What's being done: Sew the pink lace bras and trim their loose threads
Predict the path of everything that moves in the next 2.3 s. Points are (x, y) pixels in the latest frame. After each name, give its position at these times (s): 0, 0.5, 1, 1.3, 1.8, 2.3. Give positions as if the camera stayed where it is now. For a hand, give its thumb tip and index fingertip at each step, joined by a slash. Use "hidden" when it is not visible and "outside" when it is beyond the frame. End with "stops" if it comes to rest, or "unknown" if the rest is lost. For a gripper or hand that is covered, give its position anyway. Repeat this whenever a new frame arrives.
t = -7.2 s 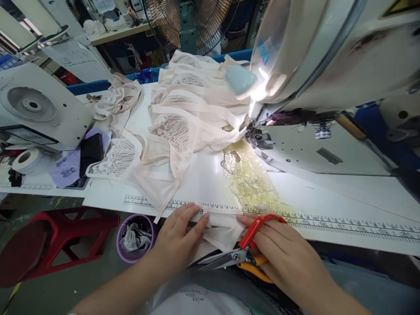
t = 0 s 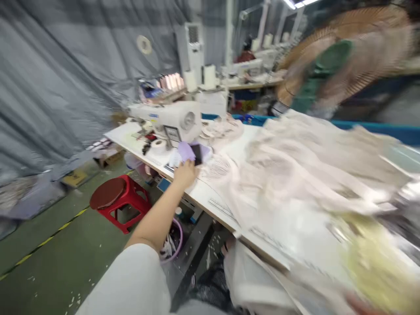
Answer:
left hand: (199, 167)/(195, 161) (275, 279)/(308, 285) (285, 278)/(301, 268) (280, 271)/(294, 258) (279, 268)/(294, 258) (274, 261)/(293, 257)

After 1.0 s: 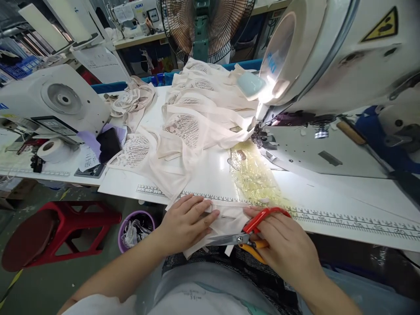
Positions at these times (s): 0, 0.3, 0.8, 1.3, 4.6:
red and yellow handled scissors: (248, 237) (246, 242) (246, 239) (245, 238) (255, 246)
pink lace bra: (224, 224) (223, 224) (226, 221) (225, 220) (219, 254)
left hand: (210, 229)/(218, 214) (207, 225)/(214, 208) (207, 222)/(215, 207) (204, 218)/(215, 206) (140, 143)/(134, 139)
right hand: (257, 225)/(243, 219) (257, 232)/(241, 226) (261, 232)/(242, 222) (256, 231)/(241, 217) (243, 241)/(251, 247)

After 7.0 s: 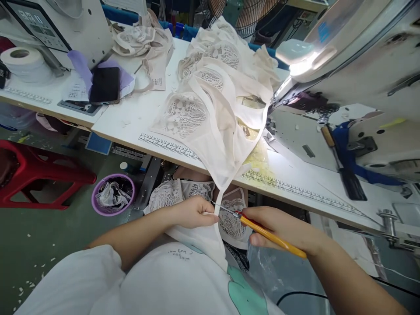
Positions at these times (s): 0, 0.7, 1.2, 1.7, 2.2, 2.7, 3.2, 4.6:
red and yellow handled scissors: (253, 223) (264, 223) (268, 229) (268, 225) (269, 242) (258, 247) (259, 246) (281, 244)
pink lace bra: (200, 226) (230, 226) (240, 225) (237, 225) (231, 220) (232, 228) (234, 227) (241, 223)
left hand: (219, 221)/(203, 220) (239, 223)/(248, 217) (239, 219)/(243, 223) (236, 217)/(233, 219) (238, 211)/(229, 206) (226, 222)/(230, 212) (239, 226)/(231, 232) (248, 219)/(237, 223)
right hand: (243, 242)/(254, 233) (243, 232)/(239, 230) (250, 233)/(255, 230) (251, 232)/(252, 225) (251, 230)/(255, 238) (246, 235)/(261, 248) (244, 240)/(262, 250) (271, 247)/(266, 240)

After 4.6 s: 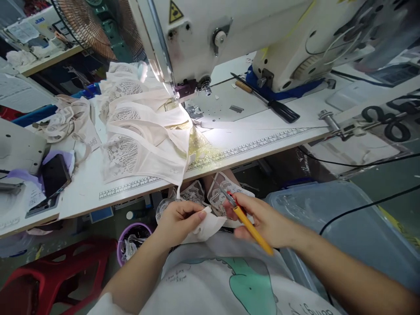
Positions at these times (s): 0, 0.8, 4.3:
red and yellow handled scissors: (241, 216) (252, 224) (240, 246)
pink lace bra: (141, 157) (141, 157) (185, 224)
left hand: (208, 213)/(208, 220) (211, 212)/(207, 221) (136, 235)/(144, 234)
right hand: (227, 229)/(236, 218) (248, 249)/(265, 230) (232, 251)/(233, 249)

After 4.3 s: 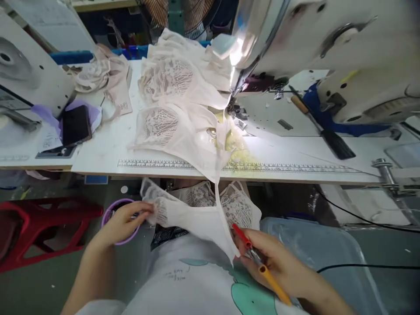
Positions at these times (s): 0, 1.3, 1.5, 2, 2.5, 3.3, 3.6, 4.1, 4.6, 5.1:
red and yellow handled scissors: (257, 261) (254, 213) (251, 212) (218, 185) (215, 195) (226, 206) (225, 210) (221, 193) (227, 194) (219, 198)
pink lace bra: (200, 219) (201, 226) (201, 227) (208, 198) (203, 205) (202, 210) (201, 212) (204, 211) (207, 210) (204, 215)
left hand: (149, 212)/(153, 214) (211, 218)/(195, 224) (210, 218)/(195, 225) unknown
right hand: (246, 261)/(250, 261) (250, 238)/(261, 219) (250, 238)/(260, 218) (207, 191)/(215, 193) (199, 195)/(209, 199) (210, 202)/(217, 205) (210, 203)/(217, 206) (209, 203)/(217, 204) (213, 212)/(218, 209) (212, 214)/(215, 212)

